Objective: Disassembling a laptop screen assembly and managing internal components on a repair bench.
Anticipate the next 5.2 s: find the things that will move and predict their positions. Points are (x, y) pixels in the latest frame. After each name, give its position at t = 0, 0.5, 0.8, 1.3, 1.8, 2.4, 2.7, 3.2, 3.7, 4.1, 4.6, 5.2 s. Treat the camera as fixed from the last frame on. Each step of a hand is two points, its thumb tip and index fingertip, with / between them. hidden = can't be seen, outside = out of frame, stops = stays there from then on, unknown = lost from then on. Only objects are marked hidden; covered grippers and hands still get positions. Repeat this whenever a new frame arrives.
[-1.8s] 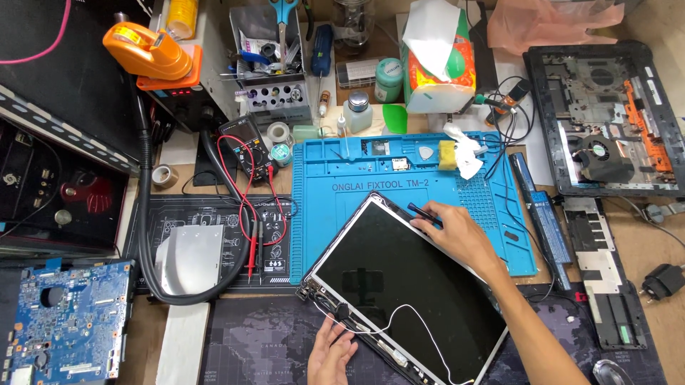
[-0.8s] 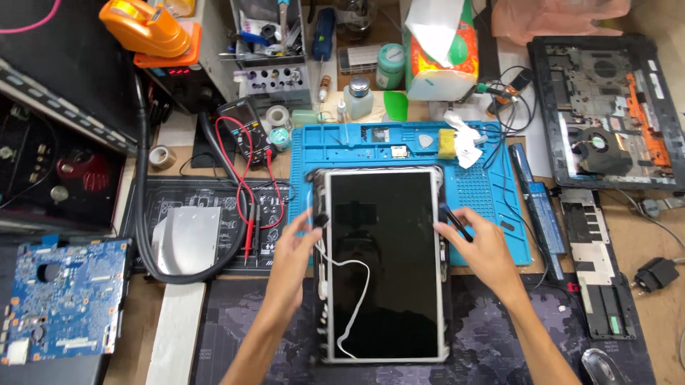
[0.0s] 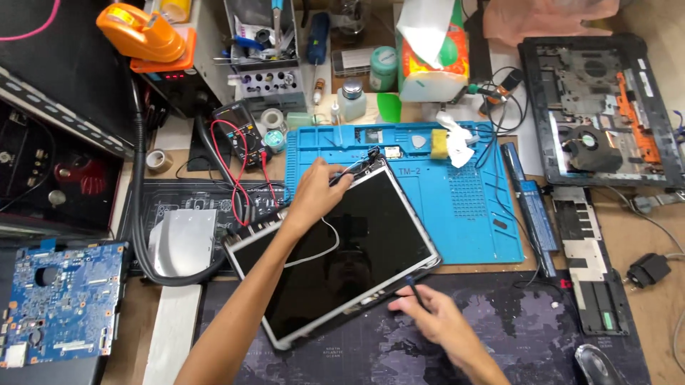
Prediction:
black precision screwdriver: (422, 301) (407, 307) (417, 298) (443, 317) (442, 319) (449, 321) (444, 327) (443, 323) stops
left hand: (350, 176)/(347, 170) (350, 178)/(347, 171) (348, 182)/(343, 164) (412, 257)/(419, 235) (416, 270)/(421, 243) (413, 273)/(421, 242) (415, 272)/(421, 244) (410, 273)/(421, 254) (411, 273)/(420, 254) (408, 275)/(420, 255) (417, 247)/(414, 244) (419, 250)/(404, 240)
right hand: (400, 299)/(395, 294) (385, 302)/(375, 303) (395, 292)/(382, 294) (437, 281)/(420, 264) (437, 280)/(421, 267) (448, 283)/(432, 267) (442, 285)/(423, 270) stops

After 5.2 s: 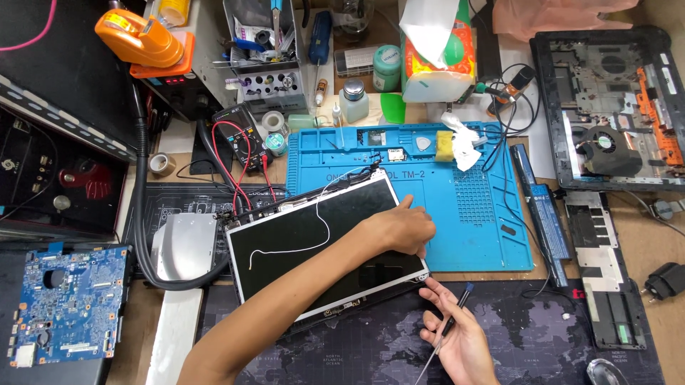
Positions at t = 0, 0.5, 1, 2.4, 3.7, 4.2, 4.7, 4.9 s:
black precision screwdriver: (445, 332) (457, 330) (502, 238) (490, 245) (485, 244) stops
left hand: (422, 257)/(406, 246) (423, 257)/(409, 247) (422, 257)/(414, 252) (423, 249)/(432, 266) (416, 248)/(425, 261) (416, 250)/(423, 262) (418, 248)/(426, 256) (420, 247)/(427, 254)
right hand: (445, 294)/(427, 279) (460, 286)/(439, 289) (525, 227)/(527, 214) (510, 234)/(541, 226) (532, 231)/(542, 225) (527, 232)/(541, 227) stops

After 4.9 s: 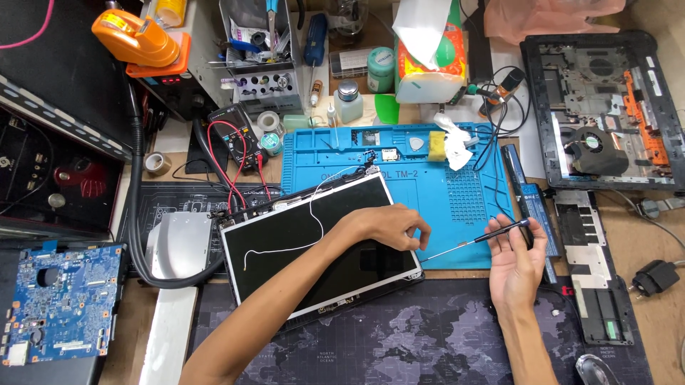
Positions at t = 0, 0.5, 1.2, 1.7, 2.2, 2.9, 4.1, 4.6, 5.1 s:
black precision screwdriver: (477, 240) (477, 239) (479, 240) (479, 240) (479, 240) (483, 234) (439, 253) (435, 255) (433, 257)
left hand: (414, 245)/(422, 252) (418, 242)/(422, 249) (418, 240)/(421, 247) (420, 240)/(423, 247) (418, 241)/(421, 246) (421, 244)/(420, 244) (424, 237)/(419, 240) (426, 233)/(421, 237) (430, 229)/(423, 230)
right hand: (516, 229)/(532, 221) (511, 230)/(533, 219) (509, 232)/(538, 220) (511, 231)/(535, 220) (509, 231)/(533, 219) (518, 231)/(541, 225) (411, 251)/(414, 259) stops

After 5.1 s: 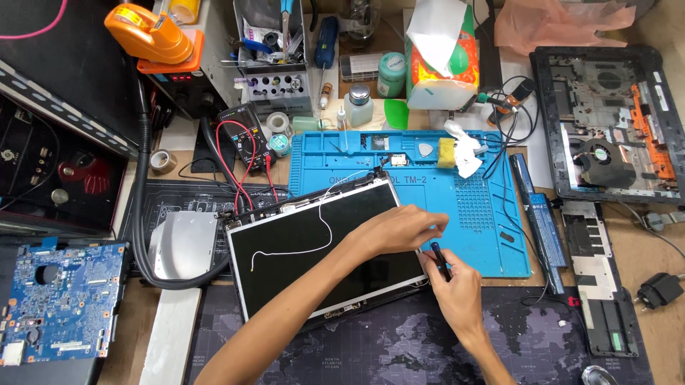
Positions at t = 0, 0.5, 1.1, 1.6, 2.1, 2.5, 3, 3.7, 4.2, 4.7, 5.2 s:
black precision screwdriver: (442, 263) (447, 264) (481, 262) (475, 263) (478, 260) (476, 261) (481, 257) (452, 297) (453, 287) stops
thin metal hinge bracket: (413, 233) (418, 217) (444, 211) (440, 215) (442, 214) (441, 214) (445, 213) (383, 253) (370, 275) (375, 256) (371, 282)
left hand: (439, 235)/(433, 235) (429, 223)/(425, 225) (405, 229)/(400, 236) (378, 185)/(372, 197) (381, 159)/(376, 160) (379, 151)/(377, 164) (400, 186)/(401, 192) (355, 223)/(354, 205) (311, 278)/(336, 268) (363, 306)/(365, 311) (331, 298)/(338, 303)
right hand: (424, 258)/(422, 260) (429, 258)/(426, 262) (462, 255)/(462, 260) (457, 258)/(460, 268) (459, 256)/(458, 262) (458, 256)/(455, 261) (463, 253)/(462, 258) (428, 292)/(437, 300) (428, 281)/(423, 276) (423, 279)/(419, 258) (427, 290)/(420, 276)

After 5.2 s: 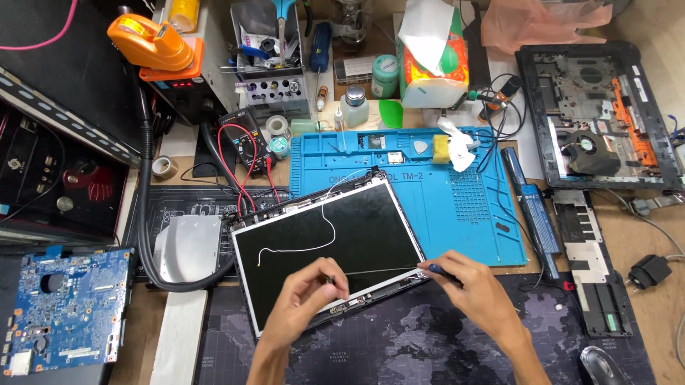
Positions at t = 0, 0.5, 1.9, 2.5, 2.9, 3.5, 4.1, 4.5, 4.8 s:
laptop screen assembly: (329, 256) (329, 256) (329, 256) (329, 256) (329, 256) (328, 258) (365, 248) (402, 265) (380, 268)
black precision screwdriver: (448, 277) (432, 268) (396, 115) (411, 135) (414, 298) (407, 329) (466, 284) (443, 183) (386, 174)
thin metal hinge bracket: (372, 272) (363, 262) (379, 96) (368, 108) stops
left hand: (336, 286)/(343, 291) (316, 263)/(332, 269) (332, 253)/(345, 241) (323, 252)/(334, 236) (307, 204)/(307, 190) (320, 190)/(315, 195) (316, 205)/(308, 213) (344, 285)/(342, 271) (341, 307)/(349, 304)
right hand: (427, 279)/(419, 266) (416, 268)/(409, 259) (397, 120)/(403, 121) (398, 134)/(397, 138) (391, 294)/(383, 308) (387, 299)/(364, 302) (449, 261)/(426, 259) (426, 180)/(424, 186) (381, 176)/(375, 188)

